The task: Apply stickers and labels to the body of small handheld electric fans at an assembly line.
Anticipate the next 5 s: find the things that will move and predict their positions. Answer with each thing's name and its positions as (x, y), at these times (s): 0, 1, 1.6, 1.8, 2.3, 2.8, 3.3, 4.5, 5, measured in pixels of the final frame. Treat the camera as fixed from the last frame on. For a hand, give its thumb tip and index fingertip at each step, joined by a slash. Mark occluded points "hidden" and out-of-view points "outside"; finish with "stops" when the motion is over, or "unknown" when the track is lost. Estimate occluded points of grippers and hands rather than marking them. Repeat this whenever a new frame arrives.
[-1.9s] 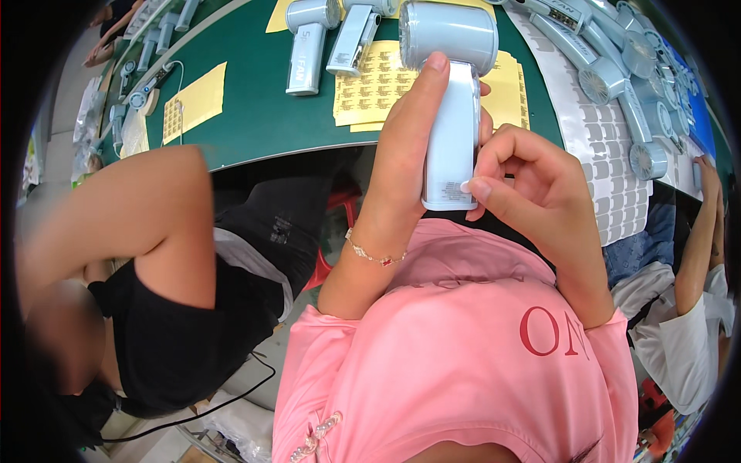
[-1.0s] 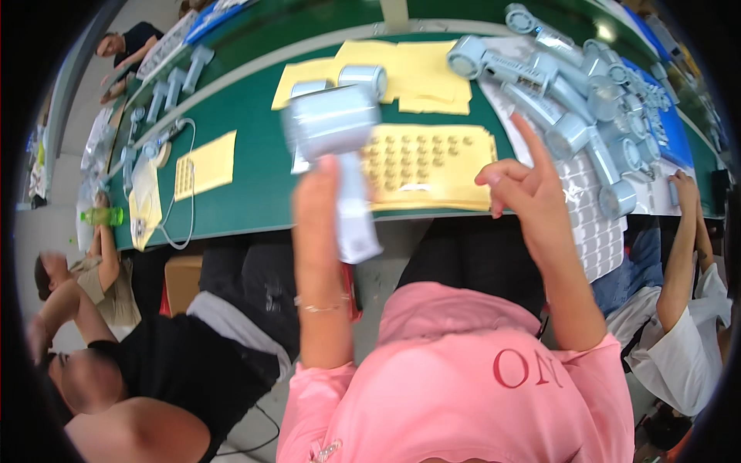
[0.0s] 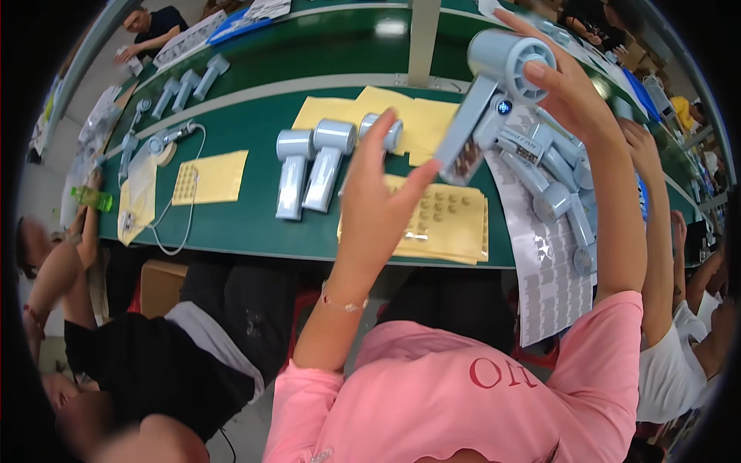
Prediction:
light blue handheld fan: (486, 96) (432, 179) (451, 174) (449, 173) (448, 175) (445, 174) (450, 171) (461, 200) (465, 205)
small clear printed label: hidden hidden hidden hidden hidden hidden (464, 196) (460, 260) (457, 264)
left hand: (431, 170)/(389, 121) (442, 179)/(432, 191) (471, 185)/(435, 194) (470, 181)/(432, 195) (466, 180)/(431, 197) (464, 178)/(431, 192) (469, 180)/(431, 190) (454, 170)/(480, 195) (458, 173)/(482, 203)
right hand: (520, 60)/(501, 14) (478, 191)/(481, 195) (472, 197)/(480, 200) (475, 202)/(482, 204) (472, 195)/(477, 196) (490, 204)/(492, 204) (469, 195)/(474, 197) (475, 253)/(474, 248) (472, 259)/(473, 255)

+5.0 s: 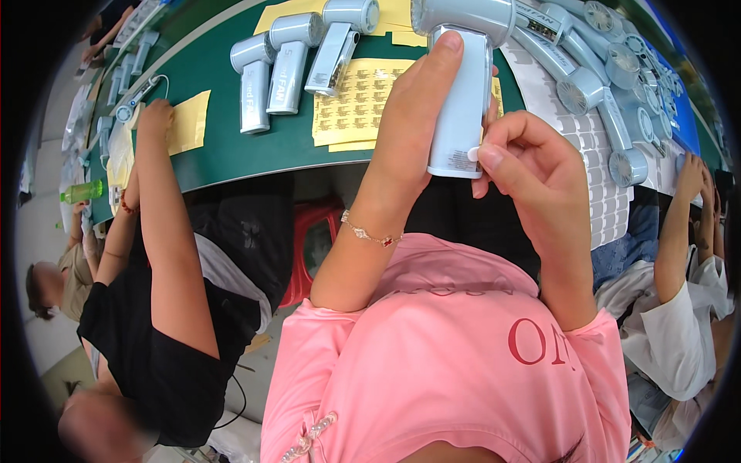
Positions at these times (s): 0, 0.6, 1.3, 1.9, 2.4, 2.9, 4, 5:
light blue handheld fan: (462, 73) (463, 81) (374, 60) (408, 73) (403, 50) (436, 104) (438, 95) (466, 121)
grey oval sticker: hidden hidden hidden hidden hidden hidden (496, 243) (489, 197)
left hand: (445, 32)/(491, 78) (442, 38)/(491, 81) (391, 53)/(391, 64) (423, 74)/(397, 90) (414, 56)/(418, 72) (411, 95)/(451, 108) (424, 91)/(469, 98) (439, 81)/(478, 93)
right hand: (482, 152)/(484, 148) (476, 163)/(485, 160) (491, 78)/(494, 79) (467, 79)/(475, 75) (581, 131)/(584, 126) (551, 126)/(558, 123) (516, 241)/(518, 225) (505, 204)/(511, 187)

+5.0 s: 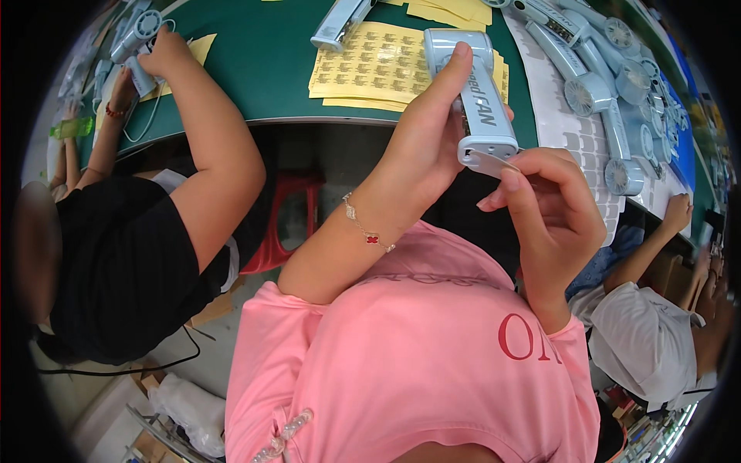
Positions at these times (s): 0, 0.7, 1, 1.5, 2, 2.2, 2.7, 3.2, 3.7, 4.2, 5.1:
light blue handheld fan: (475, 90) (475, 92) (474, 92) (473, 94) (477, 100) (475, 100) (474, 100) (461, 92) (471, 93) outside outside
light blue handheld fan: (535, 12) (535, 12) (535, 12) (535, 12) (535, 12) (535, 12) (535, 12) (535, 12) (535, 12) (503, 13) (389, 24)
left hand: (455, 44)/(490, 69) (459, 40)/(490, 69) (459, 42)/(490, 69) (459, 49)/(492, 71) (461, 55)/(493, 76) (461, 57)/(495, 80) (463, 59)/(497, 85) (452, 65)/(481, 81) (457, 68)/(489, 88) outside/(272, 4) (387, 23)/(415, 36)
right hand: (505, 175)/(514, 157) (506, 176)/(515, 158) (506, 176)/(515, 158) (507, 177)/(515, 158) (503, 179)/(514, 161) (503, 180)/(515, 164) (502, 181)/(515, 166) (496, 173)/(517, 159) (491, 165)/(484, 132) (500, 7)/(529, 21) (554, 47)/(553, 46)

